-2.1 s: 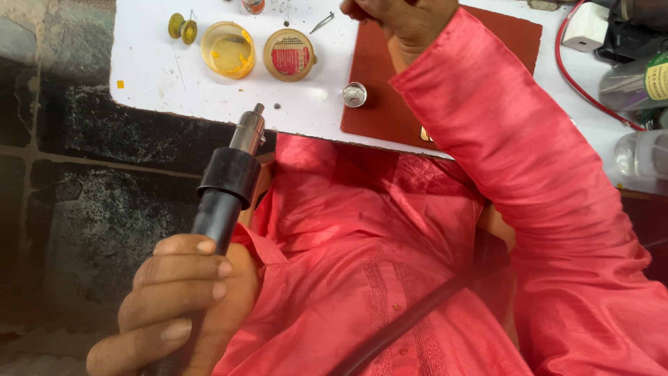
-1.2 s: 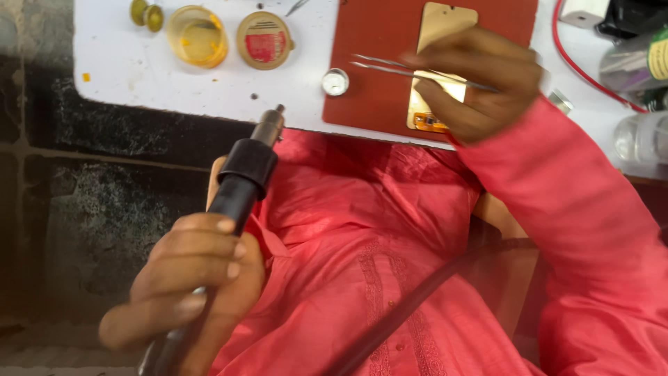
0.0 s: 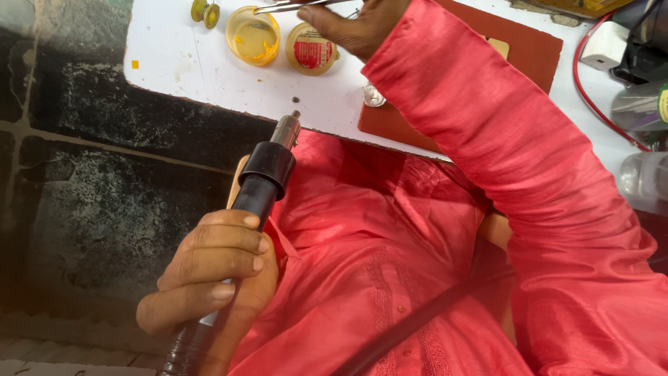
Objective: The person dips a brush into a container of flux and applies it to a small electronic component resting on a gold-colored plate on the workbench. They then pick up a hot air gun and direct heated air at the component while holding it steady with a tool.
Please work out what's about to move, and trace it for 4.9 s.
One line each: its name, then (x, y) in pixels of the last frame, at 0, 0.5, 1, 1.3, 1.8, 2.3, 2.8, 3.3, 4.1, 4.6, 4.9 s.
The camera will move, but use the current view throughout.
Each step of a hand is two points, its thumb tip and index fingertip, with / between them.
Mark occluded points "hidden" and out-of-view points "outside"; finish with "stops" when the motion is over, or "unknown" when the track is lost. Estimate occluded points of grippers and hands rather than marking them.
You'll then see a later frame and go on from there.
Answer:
black hot air gun with hose: (258, 194) (289, 196) (277, 190) (279, 190) (276, 192) (271, 193) (268, 194) (306, 182) (453, 165) (488, 155) (469, 157)
long metal tweezers: (288, 19) (326, 10) (319, 12) (323, 4) (329, 9) (314, 5) (317, 3) (484, 64) (490, 162) (485, 161) (484, 160)
left hand: (202, 358)/(212, 286) (270, 305)/(243, 274) (259, 296)/(233, 269) (244, 321)/(236, 270) (238, 338)/(230, 274) (223, 369)/(228, 274) (231, 348)/(224, 273) (302, 257)/(257, 253) (428, 234)/(415, 204) (465, 222)/(459, 191) (449, 222)/(440, 193)

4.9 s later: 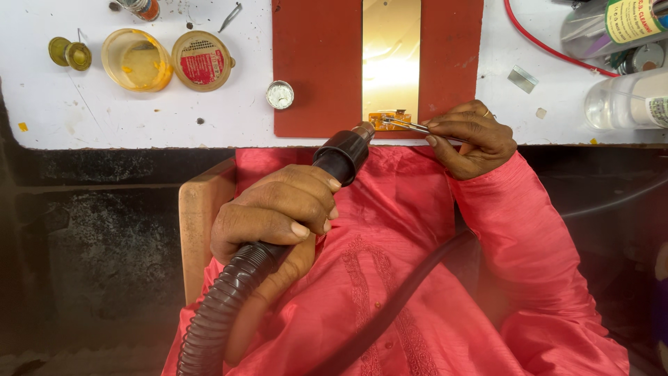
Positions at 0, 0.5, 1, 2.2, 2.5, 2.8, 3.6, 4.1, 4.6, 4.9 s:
black hot air gun with hose: (328, 170) (315, 185) (321, 193) (408, 131) (410, 131) (404, 131) (390, 145) stops
long metal tweezers: (426, 129) (430, 128) (547, 122) (434, 131) (434, 131) (434, 132) (433, 132) (426, 133) stops
left hand: (323, 249)/(290, 227) (318, 263)/(281, 255) (318, 303)/(289, 292) (428, 202)/(397, 200) (429, 199)/(402, 188) (413, 195)/(393, 180) (388, 216)/(365, 203) (387, 219)/(363, 207) stops
right hand: (429, 136)/(434, 128) (437, 136)/(442, 126) (555, 137)/(573, 124) (438, 137)/(446, 127) (436, 138)/(443, 130) (435, 136)/(443, 129) (433, 138)/(441, 130) (429, 138)/(435, 132) stops

